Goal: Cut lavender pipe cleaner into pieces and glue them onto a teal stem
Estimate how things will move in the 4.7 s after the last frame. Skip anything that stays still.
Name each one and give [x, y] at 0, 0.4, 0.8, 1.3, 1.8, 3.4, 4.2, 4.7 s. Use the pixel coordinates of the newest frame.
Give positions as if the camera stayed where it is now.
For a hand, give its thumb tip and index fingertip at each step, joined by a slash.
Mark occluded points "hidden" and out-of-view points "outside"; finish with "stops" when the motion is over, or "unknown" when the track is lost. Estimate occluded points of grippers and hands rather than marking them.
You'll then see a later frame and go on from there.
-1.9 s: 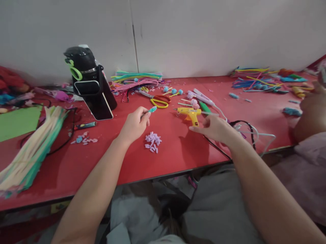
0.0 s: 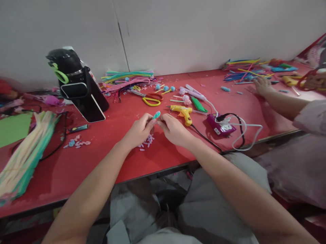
teal pipe cleaner stem: [156, 116] [155, 112] [156, 113] [156, 116] [156, 118] [153, 116] [144, 112] [137, 111]
yellow hot glue gun: [183, 112] [183, 112] [183, 112] hidden hidden [183, 112] [181, 104] [170, 115]
small lavender pipe cleaner piece: [158, 122] [156, 121] [158, 121] [162, 116] [160, 116] [156, 113] [146, 109] [139, 109]
left hand: [157, 120]/[154, 125] [156, 117]/[153, 124] [159, 116]/[155, 124] [155, 120]/[154, 123] [155, 121]/[155, 122] [152, 119]/[150, 124] [144, 114]/[141, 121] [137, 114]/[134, 121]
right hand: [158, 121]/[161, 125] [156, 121]/[159, 125] [156, 121]/[160, 125] [164, 117]/[166, 120] [160, 116]/[164, 120] [184, 116]/[197, 118] [174, 115]/[174, 116] [161, 118]/[164, 121]

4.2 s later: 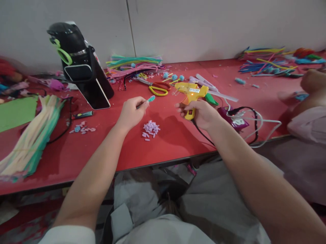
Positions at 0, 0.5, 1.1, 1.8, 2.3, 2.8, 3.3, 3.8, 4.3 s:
teal pipe cleaner stem: [151, 100] [143, 99] [150, 103] [150, 104] [151, 103] [151, 104] [151, 103] [151, 102] [150, 100]
yellow hot glue gun: [191, 93] [176, 102] [178, 104] [172, 104] [173, 104] [173, 104] [173, 103] [183, 96] [184, 93]
small lavender pipe cleaner piece: [153, 97] [145, 96] [153, 101] [153, 101] [154, 101] [154, 101] [154, 101] [153, 99] [152, 98]
left hand: [150, 102]/[147, 109] [143, 101]/[139, 109] [148, 105]/[146, 110] [149, 105]/[147, 110] [150, 105]/[148, 110] [151, 105]/[148, 110] [151, 104]/[147, 110] [150, 104]/[147, 109] [149, 102]/[145, 109]
right hand: [183, 104]/[182, 106] [168, 107]/[171, 111] [172, 114]/[170, 115] [167, 110]/[171, 115] [167, 111]/[172, 116] [167, 111]/[172, 116] [167, 111]/[172, 116] [176, 101]/[177, 101] [178, 100]/[184, 100]

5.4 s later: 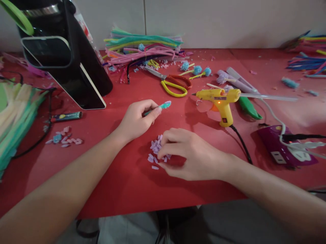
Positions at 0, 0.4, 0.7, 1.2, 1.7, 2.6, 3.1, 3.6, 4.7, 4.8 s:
teal pipe cleaner stem: [164, 106] [164, 106] [164, 106] [171, 105] [172, 108] [170, 104] [167, 103] [168, 106] stops
small lavender pipe cleaner piece: [168, 102] [168, 103] [168, 103] [175, 100] [177, 104] [175, 100] [172, 98] [173, 101] stops
small lavender pipe cleaner piece: [155, 167] [155, 167] [154, 166] [172, 115] [170, 117] [169, 115] [177, 105] stops
left hand: [162, 110]/[158, 117] [163, 110]/[158, 118] [163, 110]/[158, 117] [168, 109]/[165, 117] [170, 112]/[164, 121] [169, 109]/[164, 121] [166, 107]/[162, 117] [166, 110]/[165, 116] stops
right hand: [163, 162]/[161, 162] [155, 173]/[158, 168] [155, 161]/[159, 165] [172, 114]/[178, 121] [169, 115]/[171, 121] [168, 115]/[169, 118] [180, 105]/[182, 109] [177, 106]/[178, 108] [176, 105]/[181, 109] [176, 104]/[181, 109]

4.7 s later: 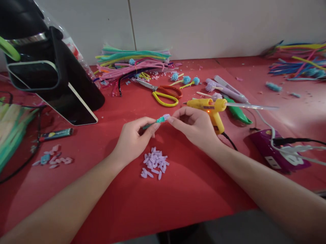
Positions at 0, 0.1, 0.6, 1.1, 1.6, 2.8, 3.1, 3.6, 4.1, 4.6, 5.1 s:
teal pipe cleaner stem: [161, 120] [161, 120] [160, 119] [157, 114] stops
yellow hot glue gun: [209, 108] [209, 108] [209, 108] [209, 108] [194, 111] [193, 120] [193, 120] [194, 118] [205, 110] stops
small lavender pipe cleaner piece: [166, 116] [166, 116] [165, 115] [159, 110] stops
small lavender pipe cleaner piece: [168, 117] [168, 117] [167, 117] [161, 112] [158, 113] [159, 113] [159, 113] stops
left hand: [159, 125]/[159, 130] [159, 125]/[159, 131] [158, 124]/[159, 129] [155, 118]/[154, 129] [152, 117]/[150, 130] [152, 118]/[150, 130] [151, 119]/[150, 130] [152, 117]/[151, 128] [152, 117]/[153, 126] stops
right hand: [167, 118]/[172, 121] [167, 118]/[173, 121] [169, 115]/[174, 120] [208, 130]/[232, 138] [185, 124]/[183, 123] [179, 128]/[173, 124] [179, 127]/[174, 125] [182, 125]/[179, 128] [192, 119]/[198, 117] [180, 164]/[182, 165] [159, 160]/[154, 154]

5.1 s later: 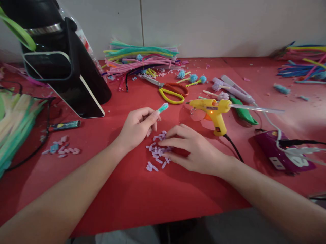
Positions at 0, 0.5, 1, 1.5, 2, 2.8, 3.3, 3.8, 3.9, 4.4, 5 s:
teal pipe cleaner stem: [162, 108] [163, 108] [163, 108] [163, 109] [163, 108] [163, 109] [162, 108] [168, 107] [169, 107] stops
small lavender pipe cleaner piece: [166, 104] [166, 104] [166, 104] [166, 104] [166, 104] [166, 105] [166, 104] [171, 103] [173, 103] stops
small lavender pipe cleaner piece: [167, 106] [167, 106] [167, 106] [167, 106] [167, 106] [167, 106] [167, 105] [173, 104] [175, 104] stops
small lavender pipe cleaner piece: hidden hidden hidden hidden hidden [158, 150] [172, 130] [167, 122] [168, 120] stops
left hand: [161, 112]/[160, 121] [162, 112]/[160, 122] [163, 112]/[160, 122] [163, 112]/[159, 122] [162, 112]/[160, 122] [162, 113]/[160, 122] [161, 111]/[161, 122] [166, 111]/[164, 123] [167, 112]/[164, 124] stops
right hand: [165, 154]/[159, 148] [166, 156]/[168, 158] [160, 157]/[157, 159] [159, 154]/[157, 157] [157, 156]/[158, 161] [163, 152]/[159, 156] [174, 136]/[169, 129] [169, 122]/[170, 127] [170, 119]/[172, 125] stops

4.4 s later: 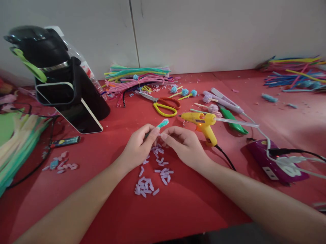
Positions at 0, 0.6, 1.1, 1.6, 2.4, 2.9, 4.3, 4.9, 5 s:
teal pipe cleaner stem: [162, 124] [162, 124] [162, 125] [161, 127] [162, 130] stops
small lavender pipe cleaner piece: [166, 121] [166, 120] [166, 121] [165, 123] [167, 127] stops
small lavender pipe cleaner piece: [168, 121] [167, 121] [168, 121] [166, 124] [168, 128] stops
small lavender pipe cleaner piece: [161, 135] [162, 134] [162, 134] [169, 129] stops
left hand: [161, 128]/[156, 141] [161, 128]/[157, 140] [162, 129]/[157, 141] [158, 131]/[154, 142] [161, 134]/[156, 143] [161, 136]/[157, 144] stops
right hand: [161, 135]/[162, 140] [162, 133]/[165, 139] [161, 134]/[162, 141] [172, 129]/[173, 133] [171, 128]/[172, 132] [170, 128]/[172, 132] [168, 131]/[172, 131] stops

